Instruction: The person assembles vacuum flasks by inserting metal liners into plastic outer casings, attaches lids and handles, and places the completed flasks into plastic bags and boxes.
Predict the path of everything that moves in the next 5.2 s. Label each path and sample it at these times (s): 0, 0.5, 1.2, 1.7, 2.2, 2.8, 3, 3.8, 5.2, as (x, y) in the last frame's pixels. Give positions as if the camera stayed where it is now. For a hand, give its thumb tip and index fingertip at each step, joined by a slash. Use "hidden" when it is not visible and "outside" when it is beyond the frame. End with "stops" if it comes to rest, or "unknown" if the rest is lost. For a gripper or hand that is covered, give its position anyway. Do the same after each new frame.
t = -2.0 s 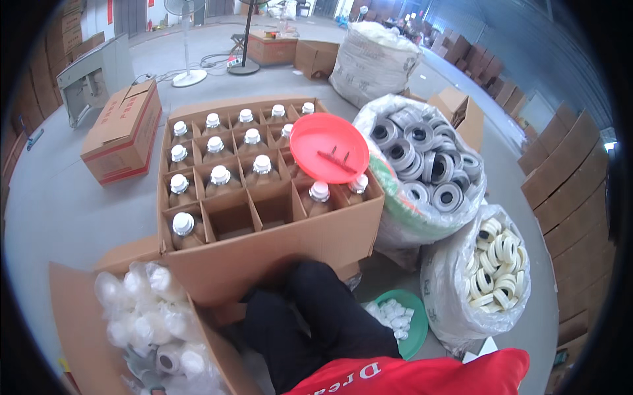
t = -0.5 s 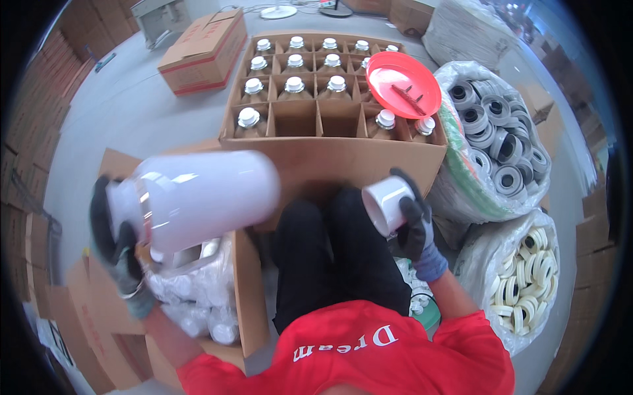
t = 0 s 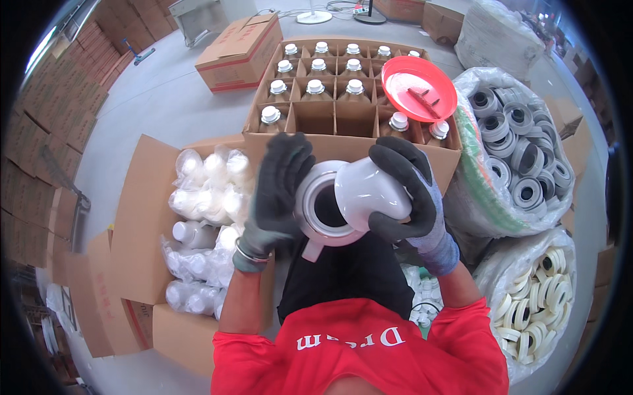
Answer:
pale lavender flask casing with handle: (324, 205) (343, 227) (327, 219) (316, 236) (322, 244) (313, 272) (300, 280) (325, 223) (341, 245)
pale lavender cup lid: (372, 195) (380, 269) (429, 96) (418, 78) stops
silver flask liner with white stopper: (271, 121) (271, 121) (271, 121) (268, 120) (301, 139) (269, 243) (351, 288) (372, 206) (338, 213)
left hand: (307, 191)/(286, 137) (309, 196)/(308, 179) (293, 177)/(299, 165) (295, 214)/(308, 219) (257, 128)/(288, 122) (269, 267)/(259, 240) (273, 296)/(261, 275) (313, 246)/(312, 229) (334, 221)/(353, 197)
right hand: (370, 220)/(378, 151) (388, 293)/(383, 269) (418, 108)/(426, 71) (272, 130)/(264, 112) (335, 191)/(323, 161) (362, 315)/(367, 277) (346, 308)/(344, 255) (365, 229)/(387, 161) (361, 292)/(369, 273)

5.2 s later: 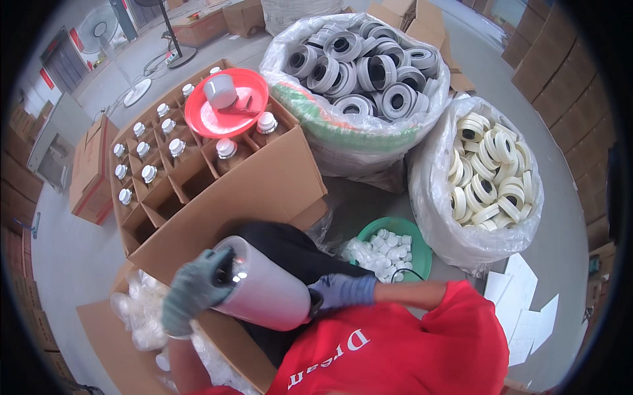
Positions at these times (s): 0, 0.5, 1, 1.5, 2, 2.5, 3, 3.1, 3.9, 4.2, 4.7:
pale lavender flask casing with handle: (262, 288) (283, 293) (281, 301) (281, 301) (281, 301) (281, 308) (291, 310) (288, 308) (319, 281) (307, 273) (298, 269)
silver flask liner with white stopper: (231, 271) (260, 275) (261, 284) (261, 284) (261, 284) hidden hidden hidden hidden hidden hidden
grey round flask base: (398, 102) (386, 99) (268, 183) (184, 231) (181, 290) (176, 298) (192, 294) (189, 291) (327, 259) (309, 255) (296, 253)
left hand: (232, 282)/(229, 250) (251, 261)/(231, 240) (226, 210)/(206, 181) (173, 239)/(177, 215) (243, 303)/(221, 268) (254, 314)/(227, 277) (267, 313)/(241, 285) (257, 306)/(238, 281) (277, 301)/(273, 283) (269, 294)/(268, 277) (258, 297)/(255, 281)
right hand: (313, 309)/(307, 288) (386, 98)/(385, 79) (276, 188)/(264, 162) (219, 227)/(199, 183) (247, 219)/(246, 227) (228, 261)/(225, 259) (236, 266)/(230, 277) (238, 262)/(229, 271) (342, 213)/(321, 225) (323, 227)/(303, 217) (318, 217)/(300, 208)

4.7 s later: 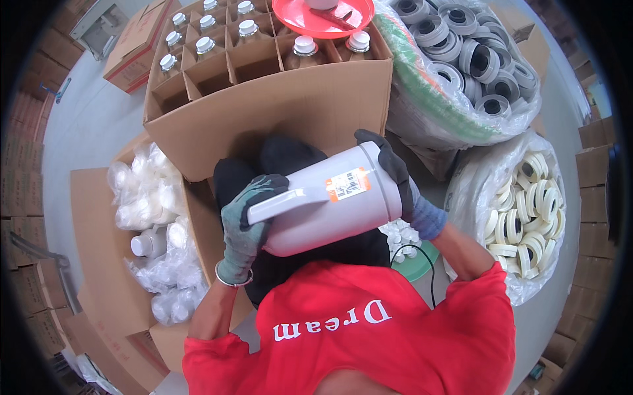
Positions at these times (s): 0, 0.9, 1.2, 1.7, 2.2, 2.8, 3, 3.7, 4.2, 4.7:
pale lavender flask casing with handle: (326, 202) (316, 218) (311, 202) (315, 210) (322, 204) (221, 170) (191, 142) (210, 145) (302, 237) (274, 248)
pale lavender cup lid: (321, 3) (321, 3) (321, 3) (321, 3) (321, 3) outside outside (309, 139) (286, 162) (248, 177)
silver flask liner with white stopper: hidden hidden hidden hidden hidden (314, 204) (269, 116) hidden hidden hidden
grey round flask base: (384, 181) (377, 184) (367, 161) (370, 167) (367, 166) (152, 151) (140, 162) (125, 164) hidden hidden
left hand: (274, 213)/(280, 194) (268, 209)/(273, 196) (247, 199)/(251, 184) (261, 203)/(266, 192) (262, 205)/(259, 191) (184, 209)/(193, 221) (189, 177)/(191, 187) (230, 184)/(217, 175) (267, 245)/(257, 214) (182, 249)/(177, 254)
right hand: (380, 159)/(362, 141) (366, 215)/(341, 132) (375, 207)/(338, 120) (382, 215)/(342, 122) (375, 180)/(337, 126) outside (300, 2)/outside (326, 124)/(298, 131) (312, 149)/(286, 131) (246, 135)/(238, 129)

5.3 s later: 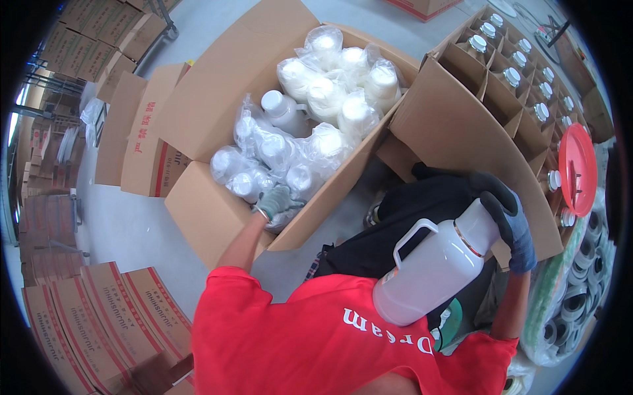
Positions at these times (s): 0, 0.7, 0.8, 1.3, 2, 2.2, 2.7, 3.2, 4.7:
pale lavender flask casing with handle: (427, 274) (439, 289) (439, 289) (439, 289) (398, 263) (337, 202) (300, 128) stops
pale lavender cup lid: (481, 223) (484, 238) (484, 238) (484, 238) (435, 200) (260, 149) (287, 111) (297, 116) (297, 116)
clear plastic bag: (283, 209) (478, 120) (509, 124) (479, 200) (405, 246) (321, 191) (296, 124) (301, 120) (301, 120)
pale lavender flask casing with handle: (291, 117) (291, 117) (291, 117) (291, 117) (291, 117) (287, 115) (279, 113) (272, 110) (504, 184)
pale lavender cup lid: (274, 103) (274, 103) (274, 103) (274, 103) (274, 103) (274, 103) (274, 103) hidden (516, 262)
left hand: (295, 191)/(284, 189) (432, 131)/(444, 94) (463, 140)/(462, 104) (409, 228)/(423, 213) (353, 225)/(371, 201) (282, 195)/(292, 180) (302, 144)/(292, 140) (284, 96)/(268, 87) (439, 112)/(446, 96)
right hand: (482, 198)/(477, 181) (531, 105)/(524, 110) (530, 115)/(513, 102) (489, 251)/(500, 241) (405, 320)/(414, 305) (411, 245)/(418, 224) (401, 197)/(399, 176) (408, 193)/(406, 177) (508, 283)/(541, 251)

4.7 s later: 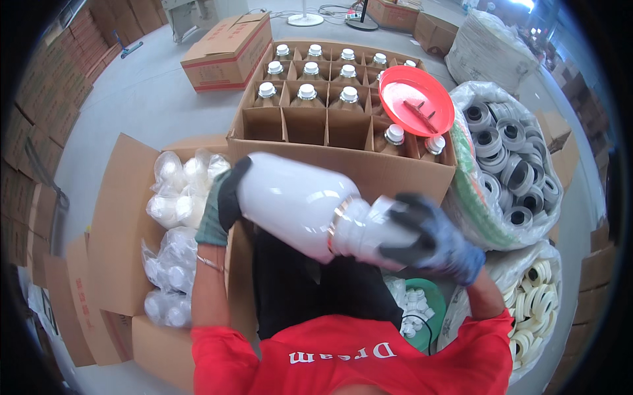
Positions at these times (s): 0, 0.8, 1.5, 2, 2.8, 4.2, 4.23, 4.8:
pale lavender flask casing with handle: (297, 205) (309, 256) (323, 287) (323, 287) (296, 270) (321, 214) (323, 214) (318, 218)
pale lavender cup lid: (388, 234) (418, 111) stops
silver flask liner with white stopper: (266, 97) (269, 97) (293, 149) (299, 216) (324, 257) (335, 204) (339, 206) (344, 206)
left hand: (245, 183)/(244, 166) (300, 251)/(314, 241) (247, 159)/(228, 123) (287, 205)/(289, 166) (285, 284)/(274, 249) (303, 249)/(296, 223) (303, 249)/(296, 223) (296, 250)/(292, 229)
right hand: (402, 252)/(393, 211) (264, 101)/(265, 88) (376, 162)/(365, 154) (367, 232)/(364, 212) (342, 311)/(330, 221) (342, 244)/(367, 168) (345, 248)/(371, 164) (351, 252)/(384, 185)

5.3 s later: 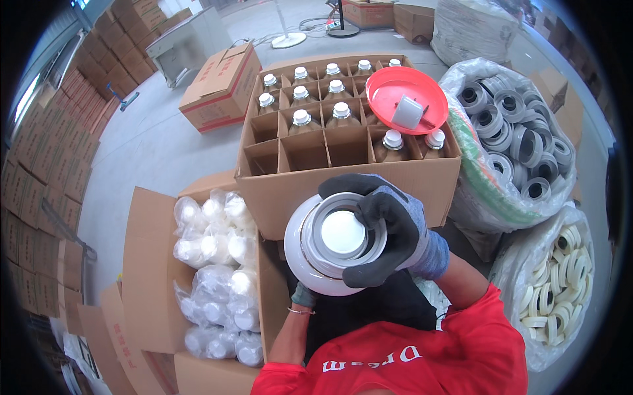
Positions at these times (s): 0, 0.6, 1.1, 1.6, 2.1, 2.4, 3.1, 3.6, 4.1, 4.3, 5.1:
pale lavender flask casing with handle: (324, 247) (337, 244) (328, 243) (323, 281) (351, 245) (369, 300) (367, 300) (367, 300) (367, 300) (367, 300) (368, 311)
silver flask liner with white stopper: (343, 233) (367, 213) (353, 224) (340, 262) (357, 275) (369, 282) (371, 277) (371, 277) (371, 277) (371, 277) hidden
grey round flask base: (498, 166) (498, 166) (498, 166) (498, 166) (498, 166) (498, 166) (430, 161) (338, 191) (367, 204) (348, 206) (372, 268)
left hand: (327, 273)/(321, 254) (327, 275)/(322, 257) (332, 280)/(326, 263) (328, 285)/(322, 269) (299, 233)/(303, 219) (355, 292)/(368, 267) (429, 208)/(440, 161) (351, 226)/(323, 194) (365, 251)/(349, 205) (308, 230)/(330, 197) (356, 299)/(374, 259)
right hand: (343, 272)/(366, 218) (352, 256)/(375, 160) (322, 259)/(313, 178) (331, 272)/(286, 208) (393, 292)/(402, 260) (494, 175)/(500, 164) (466, 162)/(455, 138) (384, 208)/(378, 189) (376, 224)/(366, 179) (365, 229)/(364, 191) (393, 246)/(378, 237)

